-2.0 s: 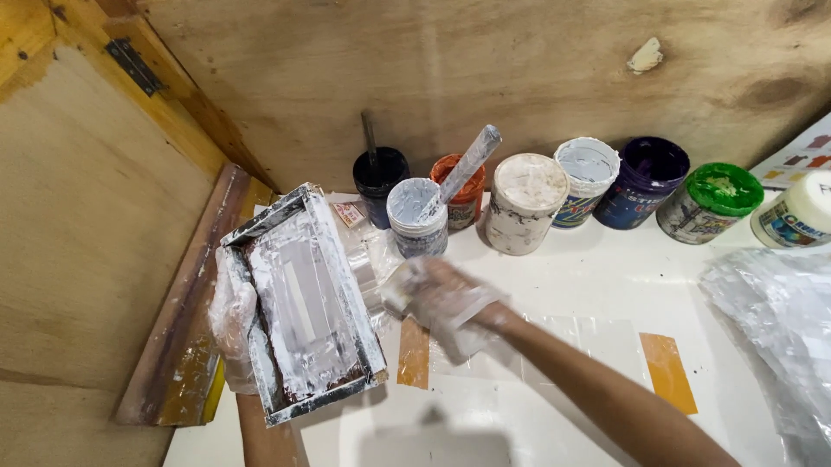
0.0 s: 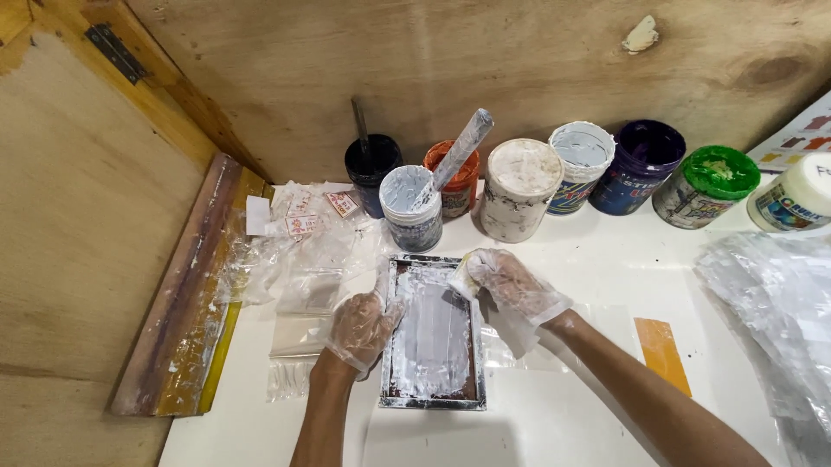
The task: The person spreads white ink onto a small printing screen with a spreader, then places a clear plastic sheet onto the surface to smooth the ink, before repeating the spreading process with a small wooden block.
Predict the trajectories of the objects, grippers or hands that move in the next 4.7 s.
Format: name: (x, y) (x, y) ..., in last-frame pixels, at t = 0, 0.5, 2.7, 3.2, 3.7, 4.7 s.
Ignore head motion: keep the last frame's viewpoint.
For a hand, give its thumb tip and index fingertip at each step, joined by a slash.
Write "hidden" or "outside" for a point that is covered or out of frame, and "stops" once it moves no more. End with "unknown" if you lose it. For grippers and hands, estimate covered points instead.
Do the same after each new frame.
small ink-covered printing screen: (432, 332) (435, 332) (437, 336) (434, 338) (436, 337) (390, 330)
small wooden block squeegee: (461, 282) (461, 286) (448, 292) (441, 353) (496, 282) (529, 261)
left hand: (392, 318)/(379, 309) (404, 314)/(379, 314) (398, 315)/(386, 310) (389, 316)/(381, 311) (402, 315)/(386, 312) (362, 303)/(352, 293)
right hand: (464, 276)/(463, 276) (458, 276)/(455, 283) (440, 294)/(443, 304) (447, 330)/(453, 350) (501, 269)/(504, 279) (540, 247)/(533, 273)

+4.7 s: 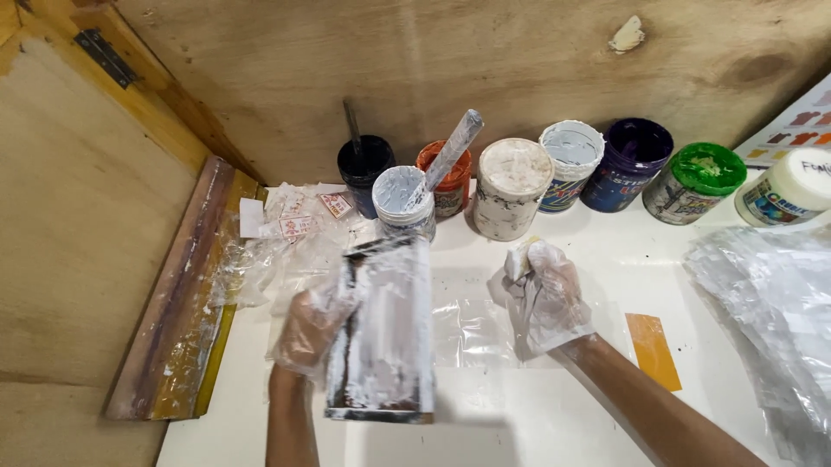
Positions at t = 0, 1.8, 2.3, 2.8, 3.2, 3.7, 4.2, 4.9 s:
small ink-covered printing screen: (384, 330) (464, 336) (468, 330) (464, 335) (466, 338) (418, 330) (368, 317) (516, 340)
small wooden block squeegee: (519, 258) (458, 342) (456, 303) (471, 326) (519, 271) (527, 273) (556, 263) (580, 255)
left hand: (356, 303)/(346, 294) (421, 321)/(409, 317) (406, 319)/(396, 315) (425, 319)/(413, 315) (425, 325)/(412, 322) (375, 316)/(368, 315) (331, 302)/(327, 307) (465, 317)/(454, 319)
right hand: (530, 244)/(524, 271) (512, 367)/(500, 337) (492, 297)/(472, 279) (548, 344)/(487, 311) (522, 268)/(525, 264) (528, 266)/(532, 263) (563, 259)/(566, 260) (584, 252)/(588, 256)

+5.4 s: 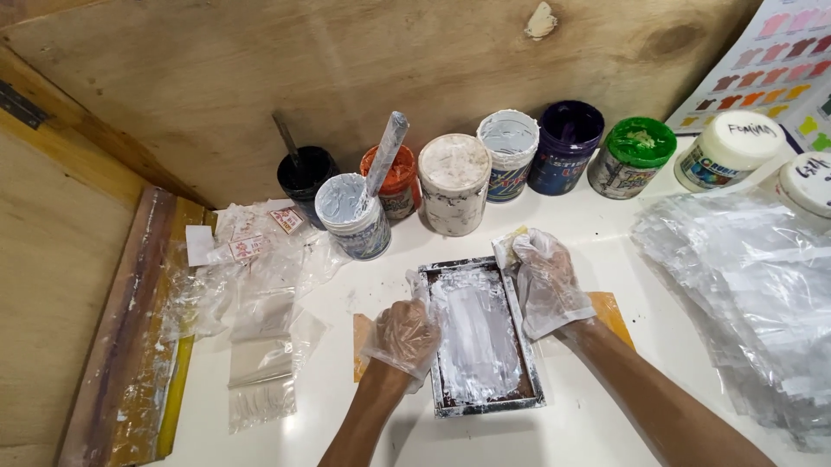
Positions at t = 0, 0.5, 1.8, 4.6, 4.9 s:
small wooden block squeegee: (509, 249) (464, 283) (476, 316) (484, 381) (475, 280)
left hand: (425, 315)/(419, 322) (426, 316)/(423, 324) (437, 321)/(439, 331) (429, 326)/(429, 328) (430, 322)/(427, 314)
right hand: (511, 241)/(510, 243) (460, 288)/(462, 289) (484, 318)/(473, 319) (509, 379)/(488, 372) (507, 276)/(501, 285)

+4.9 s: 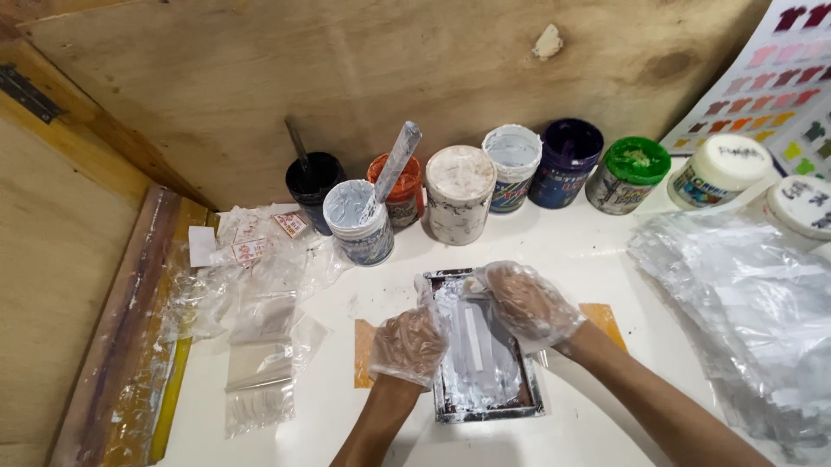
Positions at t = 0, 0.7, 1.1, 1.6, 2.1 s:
small ink-covered printing screen: (479, 344) (480, 345) (480, 344) (581, 312) (546, 333)
small wooden block squeegee: (475, 287) (478, 278) (478, 278) (575, 237) (540, 262)
left hand: (430, 327)/(426, 319) (406, 317)/(404, 281) (419, 340)/(408, 281) (418, 342)/(411, 280) (411, 342)/(409, 289)
right hand: (506, 284)/(500, 292) (499, 290)/(513, 293) (512, 288)/(520, 300) (594, 254)/(598, 259) (576, 268)/(594, 283)

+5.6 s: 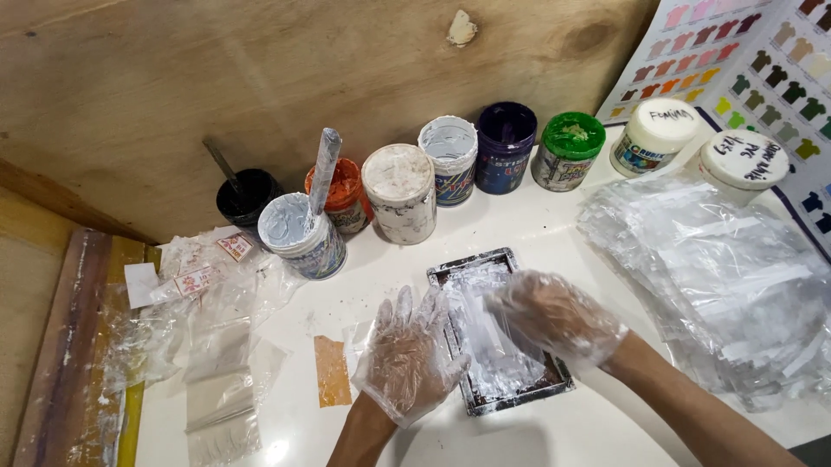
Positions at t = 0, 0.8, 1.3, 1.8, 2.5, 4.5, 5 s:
small ink-covered printing screen: (496, 331) (489, 330) (495, 335) (489, 337) (495, 334) (521, 370) (483, 461)
small wooden block squeegee: (495, 300) (505, 361) (480, 300) (510, 370) (474, 260) (478, 279) (403, 459)
left hand: (469, 358)/(444, 295) (467, 355)/(443, 294) (466, 358)/(445, 296) (467, 361)/(443, 298) (467, 356)/(446, 293) (347, 307)/(344, 285) (334, 286)/(339, 284)
right hand: (519, 307)/(521, 317) (528, 387)/(511, 359) (497, 303)/(498, 304) (528, 368)/(517, 370) (498, 267)/(489, 245) (534, 275)/(518, 286) (425, 409)/(416, 371)

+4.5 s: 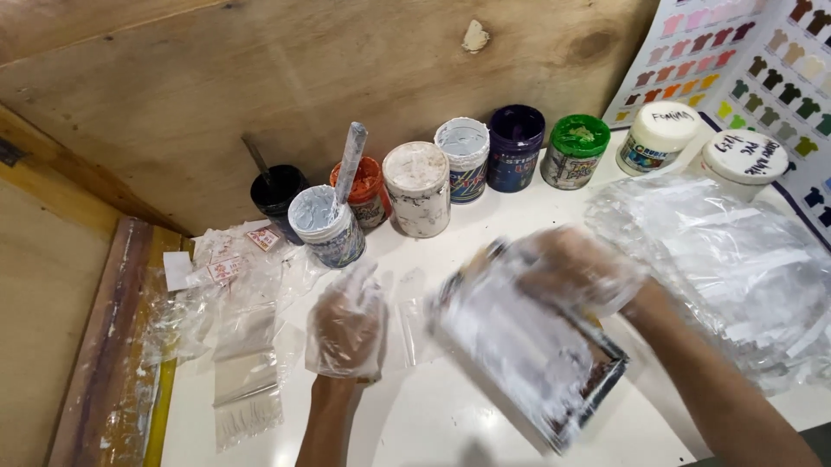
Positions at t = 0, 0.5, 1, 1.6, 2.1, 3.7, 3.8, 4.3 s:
small ink-covered printing screen: (526, 344) (489, 424) (468, 360) stops
small wooden block squeegee: (486, 257) (414, 419) (395, 407) hidden hidden hidden hidden hidden
left hand: (363, 289)/(361, 270) (352, 268)/(357, 266) (387, 186)/(383, 155) (379, 175)/(339, 119) (381, 188)/(385, 190) (373, 264)/(387, 263) (290, 257)/(317, 247) (161, 211)/(225, 257)
right hand: (539, 263)/(524, 273) (435, 384)/(427, 353) (451, 143)/(412, 140) (588, 116)/(450, 48) (544, 120)/(397, 99) (435, 193)/(418, 206) (402, 260)/(402, 269) (431, 307)/(421, 311)

